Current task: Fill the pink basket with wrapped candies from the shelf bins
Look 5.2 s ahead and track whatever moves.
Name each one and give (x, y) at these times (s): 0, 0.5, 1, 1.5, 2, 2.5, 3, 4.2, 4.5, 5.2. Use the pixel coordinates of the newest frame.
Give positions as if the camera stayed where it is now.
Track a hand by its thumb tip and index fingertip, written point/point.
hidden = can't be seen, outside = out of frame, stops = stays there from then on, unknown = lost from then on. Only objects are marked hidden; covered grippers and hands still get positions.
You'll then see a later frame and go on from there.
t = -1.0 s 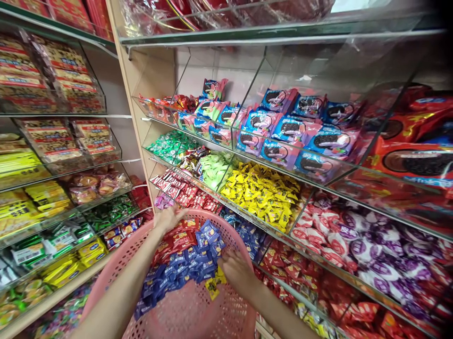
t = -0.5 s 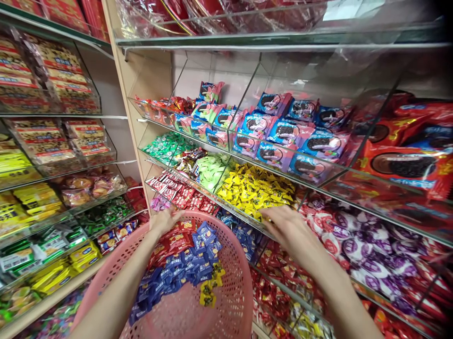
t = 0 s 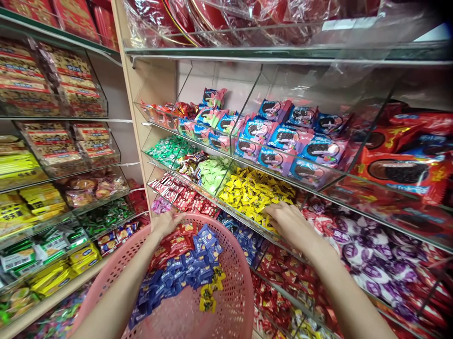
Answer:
pink perforated plastic basket: (168, 290) (169, 290) (169, 289) (169, 288) (171, 279) (168, 284) (168, 281) (169, 281) (166, 292) (166, 284)
yellow wrapped candy: hidden (232, 247) (221, 281) hidden hidden hidden hidden hidden hidden hidden
right hand: (274, 219)/(269, 223) (237, 251)/(233, 250) (241, 249)/(235, 247) (253, 205)/(257, 200) (259, 200)/(260, 195) (217, 272)/(214, 268) (233, 237)/(227, 226) (233, 193)/(231, 192) (231, 200)/(229, 199) (245, 222)/(242, 219)

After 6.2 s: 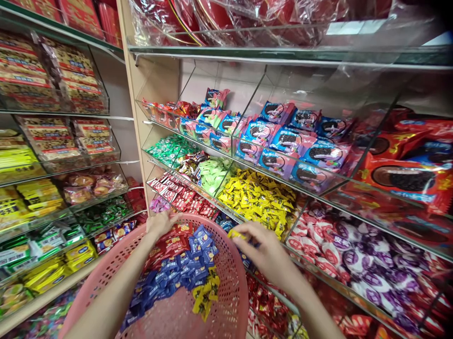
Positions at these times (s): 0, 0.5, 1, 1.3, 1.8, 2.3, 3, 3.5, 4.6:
pink perforated plastic basket: (160, 291) (161, 286) (162, 284) (161, 285) (160, 294) (161, 289) (163, 291) (160, 299) (165, 282)
yellow wrapped candy: hidden hidden hidden (250, 201) (209, 258) (216, 262) hidden hidden hidden
yellow wrapped candy: hidden hidden hidden hidden hidden hidden (238, 200) (218, 232) hidden
right hand: (236, 237)/(232, 234) (225, 251)/(221, 248) (244, 207)/(243, 204) (249, 198)/(246, 200) (214, 254)/(213, 261) (228, 215)/(224, 216) (237, 199)/(233, 200) (225, 234)/(218, 231) (242, 192)/(246, 174)

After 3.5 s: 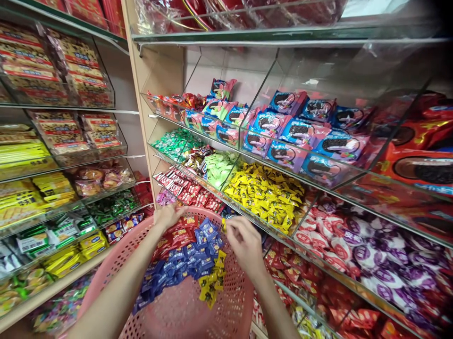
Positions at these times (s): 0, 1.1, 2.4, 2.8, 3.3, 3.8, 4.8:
pink perforated plastic basket: (168, 285) (172, 271) (168, 282) (169, 279) (167, 281) (166, 286) (169, 279)
right hand: (232, 226)/(224, 223) (248, 185)/(253, 167) (224, 265)/(216, 256) (250, 208)/(249, 205) (256, 194)/(258, 187) (243, 219)/(244, 211) (257, 194)/(251, 184)

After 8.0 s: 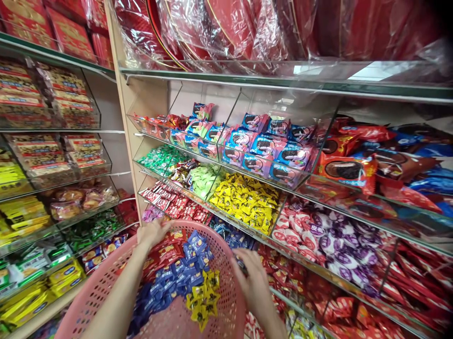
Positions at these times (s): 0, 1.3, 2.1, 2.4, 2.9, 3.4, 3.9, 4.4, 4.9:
right hand: (235, 261)/(230, 252) (264, 212)/(260, 211) (233, 216)/(226, 212) (254, 195)/(250, 185) (254, 208)/(240, 203) (248, 207)/(244, 208) (218, 248)/(216, 244) (217, 252)/(210, 244) (230, 194)/(234, 195)

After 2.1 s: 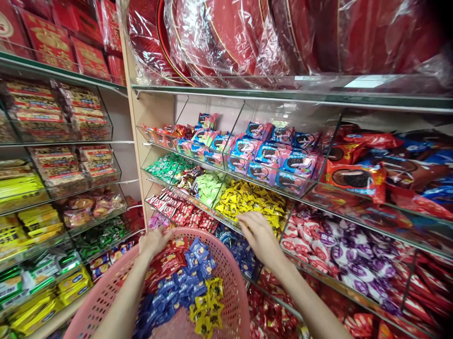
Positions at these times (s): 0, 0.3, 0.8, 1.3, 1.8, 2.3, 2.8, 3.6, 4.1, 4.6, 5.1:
yellow wrapped candy: hidden hidden hidden hidden hidden hidden hidden (220, 236) (219, 279) hidden hidden
right hand: (241, 224)/(233, 220) (261, 203)/(257, 193) (261, 215)/(247, 210) (256, 214)/(251, 215) (226, 257)/(224, 252) (225, 261)/(218, 253) (237, 201)/(241, 202) (229, 243)/(225, 245) (225, 271)/(223, 277) (242, 234)/(238, 230) (242, 212)/(246, 205)

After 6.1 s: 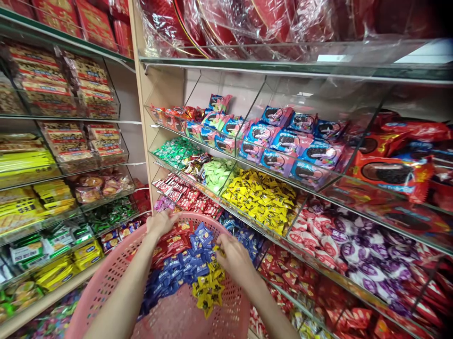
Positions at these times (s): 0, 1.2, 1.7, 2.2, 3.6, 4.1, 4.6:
pink perforated plastic basket: (163, 289) (165, 280) (163, 287) (163, 293) (165, 286) (164, 291) (164, 290)
yellow wrapped candy: hidden (246, 186) (254, 188) (218, 262) hidden hidden hidden
yellow wrapped candy: hidden hidden hidden hidden (242, 186) (219, 226) (214, 262)
right hand: (222, 250)/(217, 247) (247, 188)/(243, 187) (250, 189)/(248, 185) (226, 275)/(222, 280) (239, 189)/(241, 181) (227, 233)/(221, 223) (222, 255)/(217, 250)

